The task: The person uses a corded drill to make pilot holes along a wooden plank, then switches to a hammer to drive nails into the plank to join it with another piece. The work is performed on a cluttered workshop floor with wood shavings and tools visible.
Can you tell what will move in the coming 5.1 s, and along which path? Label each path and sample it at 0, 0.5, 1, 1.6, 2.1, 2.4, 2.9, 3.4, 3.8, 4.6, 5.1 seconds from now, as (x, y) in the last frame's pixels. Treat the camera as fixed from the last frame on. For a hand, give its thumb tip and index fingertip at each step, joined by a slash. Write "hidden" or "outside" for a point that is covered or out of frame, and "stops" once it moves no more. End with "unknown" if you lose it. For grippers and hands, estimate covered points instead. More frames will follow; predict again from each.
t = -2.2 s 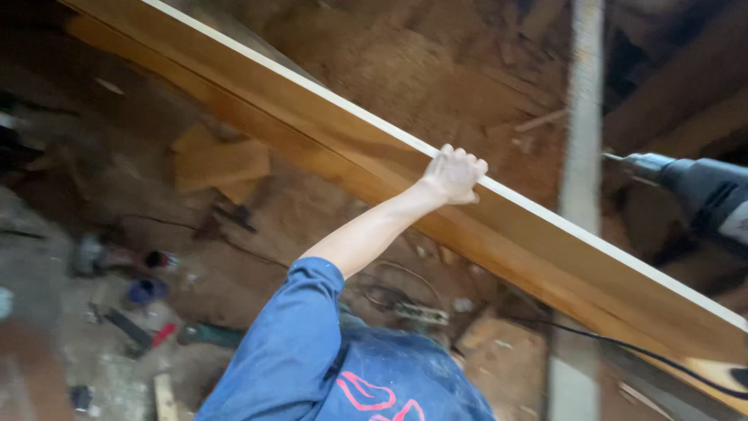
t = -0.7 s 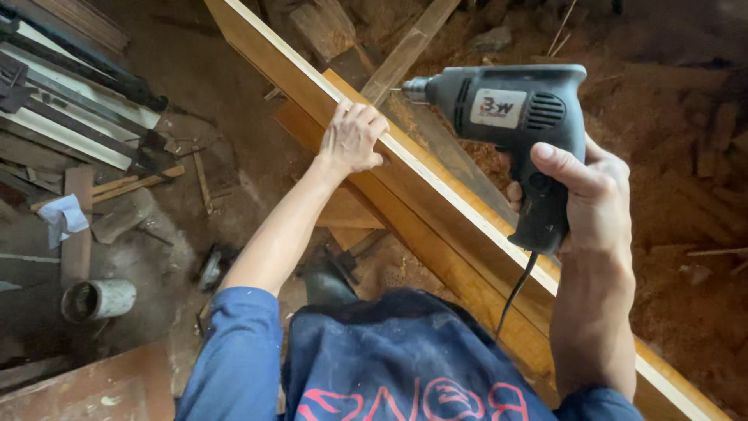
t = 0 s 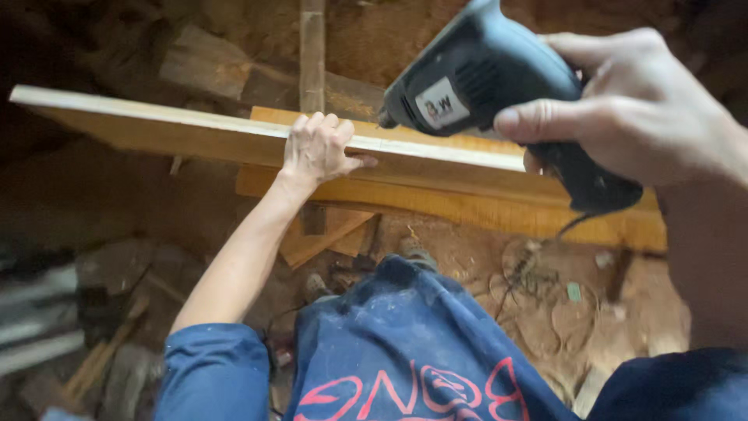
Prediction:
dark gray corded drill: (497, 82) (468, 94) (462, 77) (462, 72) (465, 45) (444, 47) (451, 62) (443, 63) (438, 64) (428, 80) (484, 11)
long wooden plank with pale patches: (467, 170) (418, 143) (422, 137) (424, 137) (423, 136) (423, 132) (429, 138) (426, 137) (420, 136) (442, 150) (428, 157)
left hand: (372, 166)/(341, 142) (392, 140)/(370, 111) (393, 136)/(370, 106) (397, 137)/(375, 106) (398, 137)/(378, 105) (395, 136)/(377, 105) (400, 140)/(381, 110) (401, 141)/(382, 112) (397, 137)/(379, 109) (388, 146)/(368, 120) (333, 152)/(309, 125)
right hand: (509, 126)/(508, 71) (450, 116)/(469, 97) (449, 102)/(467, 89) (448, 99)/(467, 86) (464, 98)/(472, 83) (449, 105)/(461, 82) (465, 117)/(472, 86) (458, 113)/(467, 86) (456, 115)/(461, 83) (435, 130)/(446, 82) (477, 99)/(483, 38)

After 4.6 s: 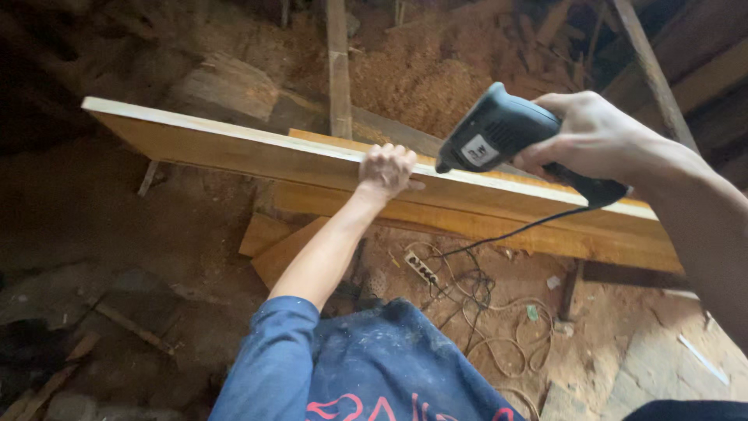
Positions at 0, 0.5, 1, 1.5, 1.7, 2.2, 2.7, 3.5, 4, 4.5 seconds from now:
dark gray corded drill: (510, 131) (565, 90) (452, 112) (437, 100) (439, 100) (447, 96) (436, 93) (445, 81) (441, 97) (427, 102)
long wooden plank with pale patches: (467, 194) (458, 199) (460, 186) (454, 184) (458, 185) (460, 185) (457, 184) (457, 184) (452, 186) (451, 188)
left hand: (419, 189)/(406, 166) (373, 191)/(355, 166) (349, 167)/(342, 140) (354, 167)/(344, 145) (356, 166)/(348, 144) (360, 164)/(352, 142) (357, 163)/(349, 140) (363, 167)/(354, 141) stops
right hand: (518, 165)/(517, 135) (562, 143)/(555, 107) (452, 142)/(458, 111) (437, 130)/(443, 100) (441, 129)/(446, 103) (450, 124)/(454, 97) (440, 123)/(449, 102) (464, 115)/(470, 103) (466, 139)/(466, 116) (452, 139)/(449, 120)

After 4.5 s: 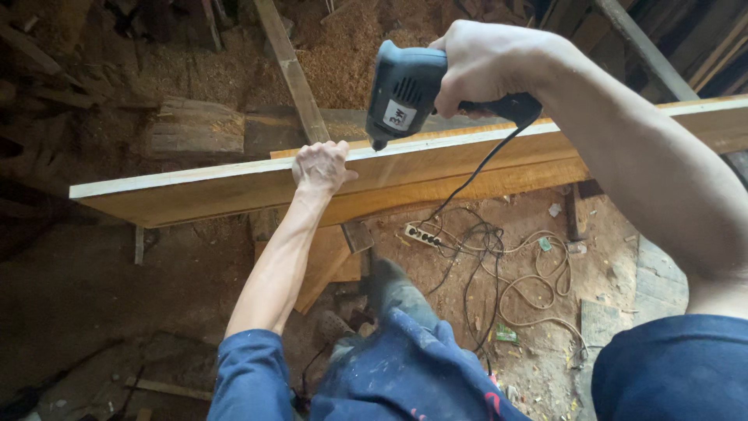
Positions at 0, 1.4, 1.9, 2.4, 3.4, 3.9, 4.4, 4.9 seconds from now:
dark gray corded drill: (411, 89) (416, 97) (386, 90) (428, 84) (277, 188) (270, 183) (257, 184) (227, 173)
long wooden plank with pale patches: (444, 158) (459, 162) (440, 159) (434, 188) (464, 201) (469, 197) (467, 197) (481, 182)
left hand: (355, 176)/(337, 155) (359, 183)/(345, 161) (345, 186)/(329, 166) (327, 216)/(315, 203) (251, 254)/(229, 240) (254, 252)/(235, 238) (250, 253)/(237, 240) (268, 250)/(247, 241)
right hand: (450, 114)/(437, 97) (451, 126)/(434, 100) (411, 121)/(407, 94) (470, 148)/(464, 120) (285, 210)/(298, 186) (281, 207)/(283, 171) (272, 209)/(274, 182) (266, 192)/(256, 164)

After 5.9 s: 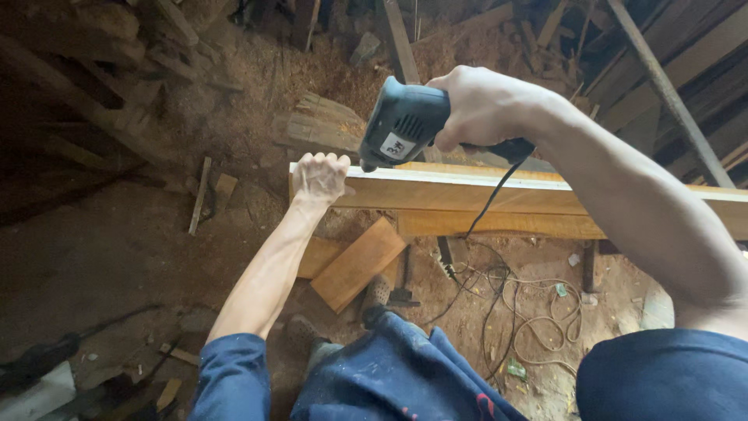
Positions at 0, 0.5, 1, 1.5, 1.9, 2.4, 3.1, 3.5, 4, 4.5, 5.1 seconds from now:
dark gray corded drill: (409, 119) (419, 129) (430, 128) (658, 163) (625, 316) (612, 312) (632, 295) (597, 254) (557, 297) (576, 324) (579, 297)
long wooden plank with pale patches: (561, 198) (559, 206) (561, 206) (588, 250) (535, 210) (573, 231) (531, 211) (507, 234) (513, 281) (511, 318) (510, 275)
left hand: (350, 195)/(338, 173) (354, 193)/(343, 171) (359, 186)/(345, 167) (377, 196)/(362, 175) (442, 209)/(440, 188) (520, 229)/(518, 210) (525, 190)/(521, 190) (485, 245)/(485, 227) (501, 267)/(495, 253) (523, 257)/(500, 260) (494, 270)/(484, 251)
right hand: (445, 151)/(430, 123) (454, 161)/(439, 129) (460, 163)/(446, 132) (669, 218)/(669, 176) (616, 356)/(606, 327) (600, 335)/(591, 315) (620, 322)/(611, 303) (594, 277)/(580, 266) (556, 323)/(544, 310) (578, 349)/(569, 349) (584, 320)/(572, 317)

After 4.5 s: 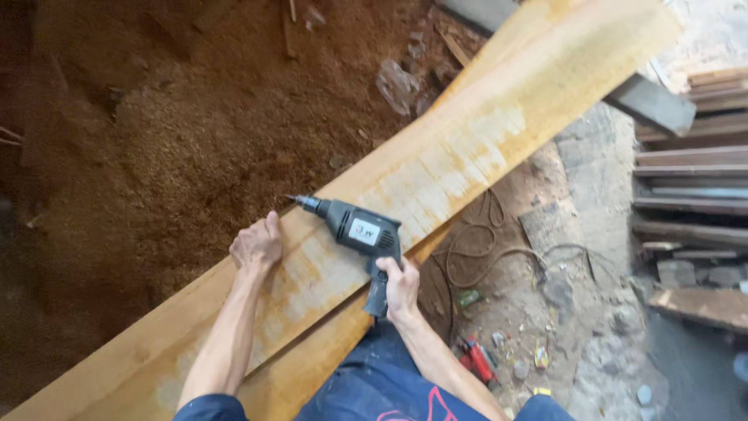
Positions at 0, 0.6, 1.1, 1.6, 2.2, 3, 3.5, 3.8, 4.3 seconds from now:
dark gray corded drill: (365, 232) (346, 200) (354, 194) (440, 207) (399, 256) (447, 261) (431, 247) (388, 239) (326, 344)
long wooden plank with pale patches: (339, 251) (308, 212) (285, 234) (196, 100) stops
long orange-yellow wooden plank: (341, 333) (341, 333) (341, 333) (366, 326) (340, 340) (367, 327) (343, 349) (287, 363) (283, 346)
left hand: (272, 212)/(268, 227) (265, 254)/(238, 247) (283, 281)/(252, 274) (325, 279)/(306, 292) (325, 262)/(307, 266) (302, 282)/(271, 306) (340, 272)/(301, 270) (338, 240)/(296, 233) (336, 220)/(319, 211)
right hand: (382, 258)/(380, 261) (369, 216)/(362, 220) (379, 211)/(371, 216) (473, 244)/(449, 248) (439, 275)/(418, 280) (470, 286)/(446, 282) (458, 276)/(435, 270) (432, 259)/(409, 259) (388, 368)/(356, 344)

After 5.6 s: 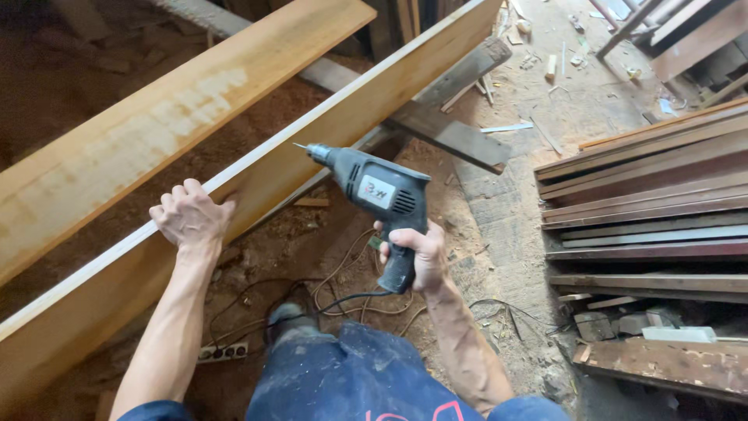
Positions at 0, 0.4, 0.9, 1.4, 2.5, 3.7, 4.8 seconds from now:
dark gray corded drill: (386, 194) (465, 131) outside outside outside outside outside
long orange-yellow wooden plank: (222, 216) (228, 197) (281, 163) (317, 129) (270, 161) (259, 177) (246, 179)
left hand: (235, 197)/(198, 196) (276, 161)/(243, 159) (368, 102)/(347, 98) (372, 77)/(366, 82) (371, 72)/(375, 79) (396, 89)/(377, 79) (395, 91)/(375, 79)
right hand: (397, 234)/(388, 215) (480, 166)/(473, 148) outside outside outside outside outside

